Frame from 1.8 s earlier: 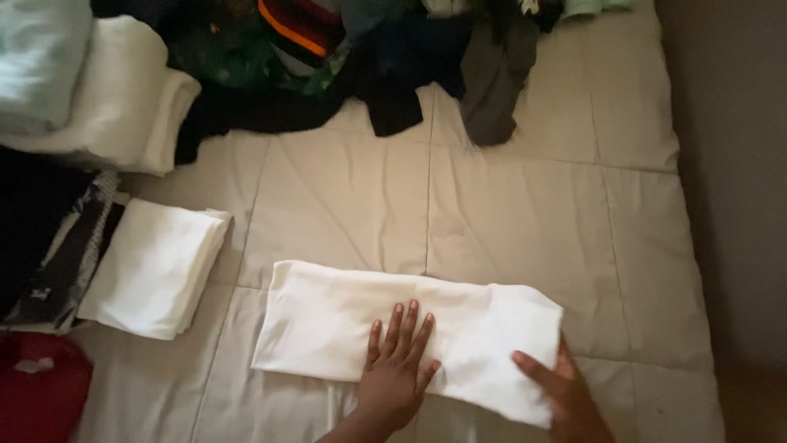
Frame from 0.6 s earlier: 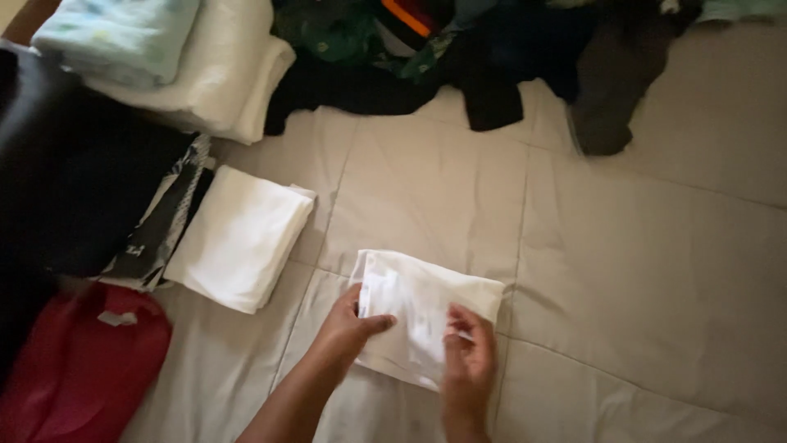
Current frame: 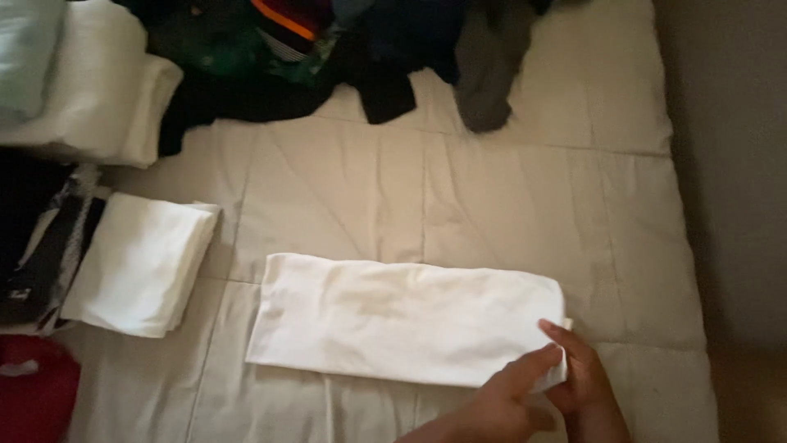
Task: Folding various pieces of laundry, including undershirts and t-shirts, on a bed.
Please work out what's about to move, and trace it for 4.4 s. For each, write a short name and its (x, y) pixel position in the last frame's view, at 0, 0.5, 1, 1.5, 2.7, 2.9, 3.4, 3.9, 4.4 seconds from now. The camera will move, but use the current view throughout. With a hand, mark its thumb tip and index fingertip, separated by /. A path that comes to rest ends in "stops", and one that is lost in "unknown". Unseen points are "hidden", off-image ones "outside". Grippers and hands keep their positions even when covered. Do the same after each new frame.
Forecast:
white undershirt: (408, 320) (415, 335) (391, 329) (367, 322) (367, 320) (349, 320) (340, 320) stops
left hand: (541, 410)/(549, 347) (404, 315)/(395, 289) (336, 371)/(356, 353) (204, 323)/(267, 317) (455, 346)/(451, 297) (447, 363)/(447, 308) (422, 398)/(406, 325) (420, 396)/(418, 343) (440, 321)/(426, 297)
right hand: (556, 326)/(536, 332) (543, 364)/(527, 309) unknown

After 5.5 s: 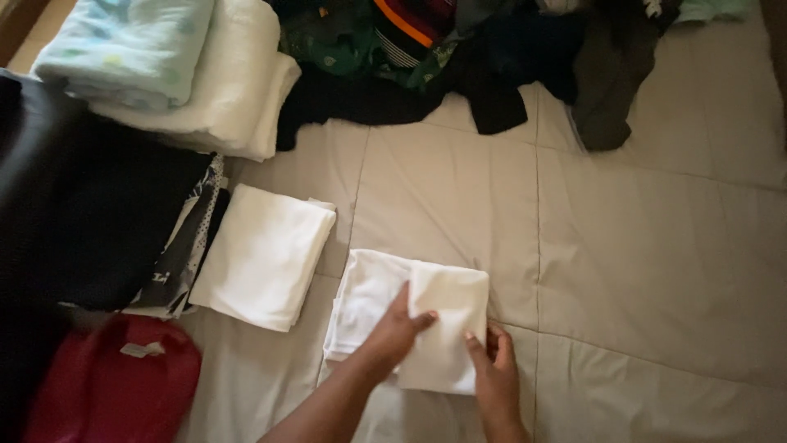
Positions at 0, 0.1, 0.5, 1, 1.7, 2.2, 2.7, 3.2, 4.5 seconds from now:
white undershirt: (408, 320) (407, 323) (406, 317) (404, 319) (415, 320) (424, 324) (425, 325) (425, 321) (368, 307)
left hand: (432, 312)/(413, 283) (441, 315)/(435, 284) (432, 295)/(416, 267) (470, 345)/(457, 298) (462, 364)/(444, 315) (480, 326)/(470, 299) (478, 348)/(467, 300) (457, 327)/(435, 278) (363, 303)/(343, 279)
right hand: (470, 335)/(484, 325) (473, 331)/(480, 324) (474, 336)/(486, 327) (484, 302)/(486, 298) (490, 286)/(493, 281) (511, 324)/(524, 311) (515, 353)/(505, 338) (478, 350)/(495, 336) (391, 265)/(406, 266)

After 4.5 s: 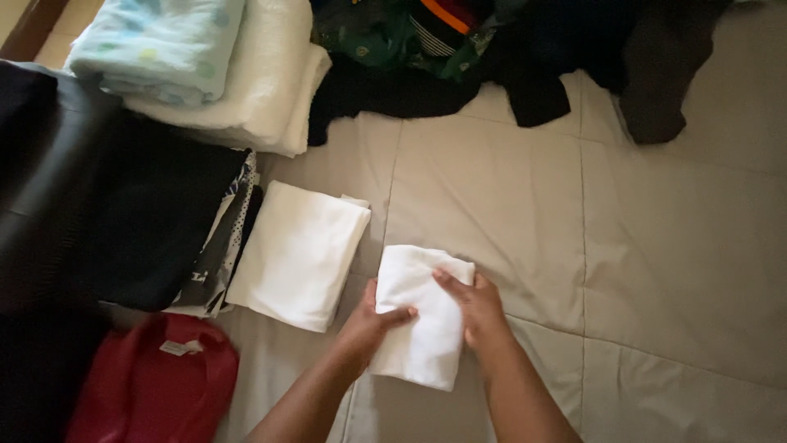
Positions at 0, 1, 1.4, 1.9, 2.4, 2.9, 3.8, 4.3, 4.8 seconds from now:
white undershirt: (421, 315) (447, 328) (301, 246) (303, 248) (302, 232) (302, 240) (287, 253) stops
dark gray printed t-shirt: (664, 71) (664, 71) (664, 71) (664, 71) (664, 71) (664, 71) (664, 71) (664, 71) (633, 67)
left hand: (416, 311)/(388, 284) (389, 338)/(378, 307) (272, 281)/(229, 257) (277, 281)/(234, 258) (334, 278)/(307, 222) (333, 291)/(323, 226) unknown
right hand: (442, 270)/(453, 271) (464, 342)/(460, 317) (328, 255)/(337, 232) (323, 222)/(338, 224) (278, 227)/(287, 190) (372, 272)/(386, 239) (601, 360)/(620, 330) (621, 185)/(619, 167) (594, 173)/(595, 185)

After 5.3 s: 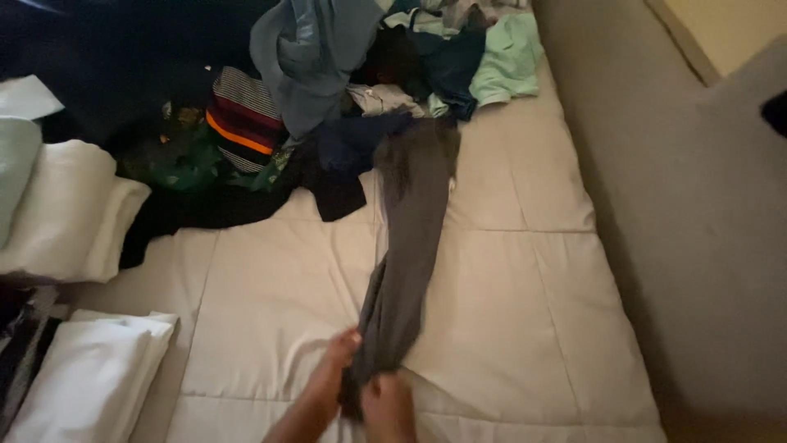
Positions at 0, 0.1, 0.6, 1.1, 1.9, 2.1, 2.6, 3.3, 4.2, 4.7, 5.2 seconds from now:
dark gray printed t-shirt: (409, 246) (406, 265) (390, 347) (311, 417) outside (358, 442) (331, 440) (360, 391) (374, 373) (387, 422) (392, 436)
left hand: (353, 335)/(360, 329) (363, 357)/(358, 348) unknown

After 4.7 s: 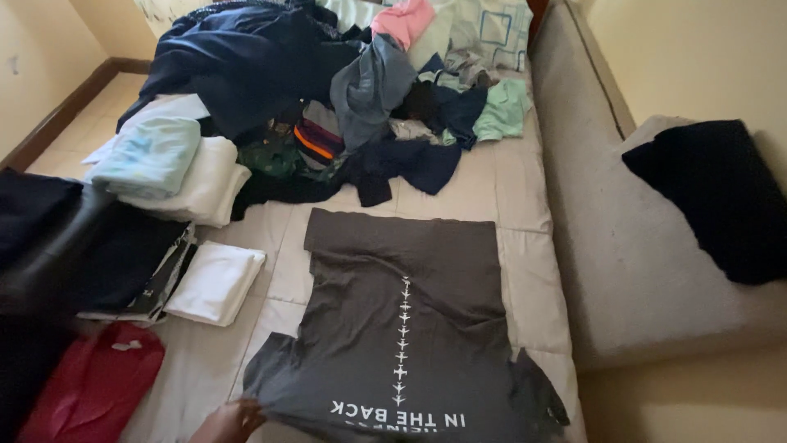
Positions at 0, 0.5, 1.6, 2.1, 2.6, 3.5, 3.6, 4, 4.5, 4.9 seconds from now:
dark gray printed t-shirt: (406, 326) (409, 334) (416, 270) (411, 267) (417, 271) (411, 268) (411, 273) (415, 289) (416, 257) (425, 171)
left hand: (262, 417)/(264, 410) (234, 440)/(233, 426) (322, 291)/(306, 289) (293, 296)/(290, 301) (324, 302)/(313, 294) (286, 290)/(286, 292) (283, 294)/(282, 296) (305, 338)/(296, 333) (294, 240)/(294, 235) (272, 110)/(274, 105)

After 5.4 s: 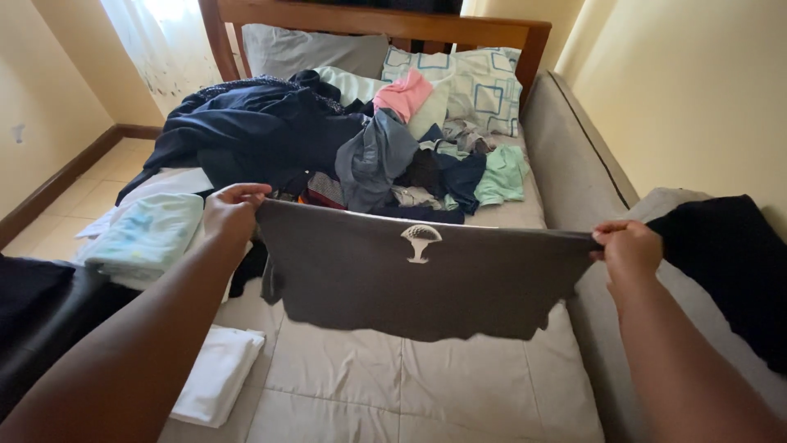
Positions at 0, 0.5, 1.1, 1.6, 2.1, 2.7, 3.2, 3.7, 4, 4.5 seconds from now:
dark gray printed t-shirt: (421, 268) (420, 284) (418, 287) (412, 312) (417, 324) (428, 246) (425, 357) (430, 431) (428, 426) (422, 417)
left hand: (259, 198)/(270, 194) (250, 218)/(261, 205) (260, 215)/(265, 207) (267, 264)/(274, 259) (277, 268)/(280, 263) (284, 235)/(296, 231) (290, 404)/(304, 402) outside (296, 438)/(291, 435) (341, 346)/(334, 335)
right hand: (596, 234)/(594, 232) (598, 260)/(596, 254) (603, 258)/(602, 250) (584, 298)/(571, 286) (576, 293)/(573, 292) (593, 268)/(588, 265) (576, 425)/(573, 419) outside (580, 431)/(582, 440) (499, 336)/(506, 331)

